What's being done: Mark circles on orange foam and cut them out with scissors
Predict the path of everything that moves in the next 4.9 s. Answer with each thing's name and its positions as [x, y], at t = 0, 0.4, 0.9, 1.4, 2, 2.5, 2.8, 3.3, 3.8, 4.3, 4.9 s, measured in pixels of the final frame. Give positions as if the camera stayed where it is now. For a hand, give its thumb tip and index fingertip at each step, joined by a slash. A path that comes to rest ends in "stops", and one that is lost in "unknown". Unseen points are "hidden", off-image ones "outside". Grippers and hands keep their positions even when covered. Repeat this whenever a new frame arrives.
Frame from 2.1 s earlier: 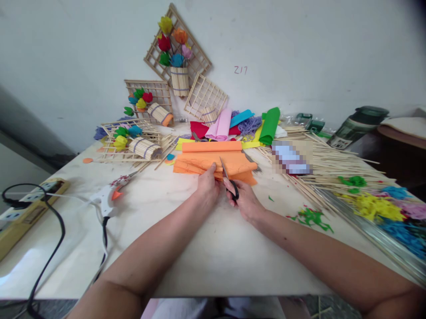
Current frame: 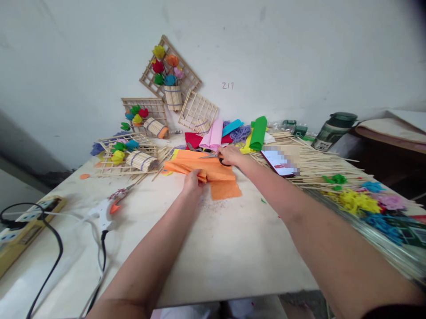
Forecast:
black-handled scissors: [218, 157] [221, 159] [238, 167] [232, 162] [232, 185] [227, 187] [227, 187] [225, 177] [220, 181] [219, 186] [219, 183]
large orange sheet: [205, 168] [205, 166] [218, 170] [217, 168] [215, 166] [218, 164] stops
left hand: [201, 170]/[199, 167] [200, 168]/[196, 166] [216, 162]/[212, 159] unknown
right hand: [223, 160]/[219, 153] [225, 163]/[223, 156] [242, 168]/[244, 163] [230, 167]/[232, 162] [221, 188]/[230, 189] [228, 195]/[232, 192] [230, 194]/[232, 191] [217, 176]/[224, 182] [213, 174]/[216, 183] [214, 178]/[215, 189] [215, 175]/[215, 185]

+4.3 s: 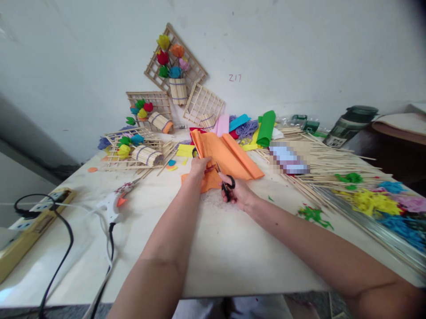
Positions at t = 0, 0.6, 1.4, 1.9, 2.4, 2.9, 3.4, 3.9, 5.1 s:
black-handled scissors: [225, 183] [225, 179] [226, 176] [226, 175] [227, 176] [227, 175] [227, 174] [229, 172] [229, 170]
right hand: [220, 174]/[221, 185] [221, 171]/[221, 181] [221, 168]/[221, 177] [222, 167]/[223, 177] [221, 168]/[224, 178] [221, 169]/[224, 179] [221, 167]/[224, 176] [221, 167]/[225, 175] [224, 163]/[223, 172]

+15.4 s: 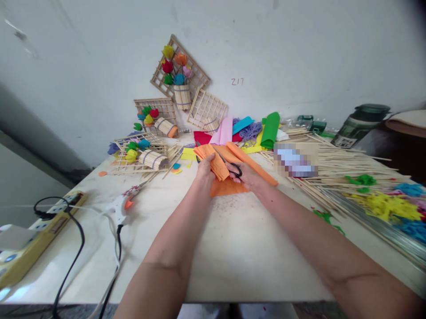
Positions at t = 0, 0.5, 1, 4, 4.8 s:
large orange sheet: [236, 162] [236, 164] [235, 166] [236, 178] [236, 179]

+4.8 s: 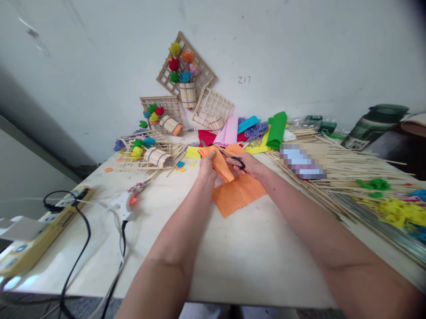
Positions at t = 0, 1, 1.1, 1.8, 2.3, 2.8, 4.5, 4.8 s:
black-handled scissors: [234, 159] [232, 157] [232, 157] [246, 140] [250, 149] [251, 156] stops
large orange sheet: [240, 179] [242, 181] [242, 181] [249, 179] [249, 179] [249, 180] [239, 130] [241, 128]
left hand: [215, 150]/[213, 149] [217, 152]/[216, 150] [217, 152]/[216, 150] [207, 156]/[207, 155] stops
right hand: [228, 158]/[232, 164] [224, 156]/[230, 162] [224, 157]/[229, 163] [239, 138]/[241, 142] [249, 153]/[253, 150] [251, 160]/[261, 161] [240, 132]/[240, 132] [242, 135]/[243, 137]

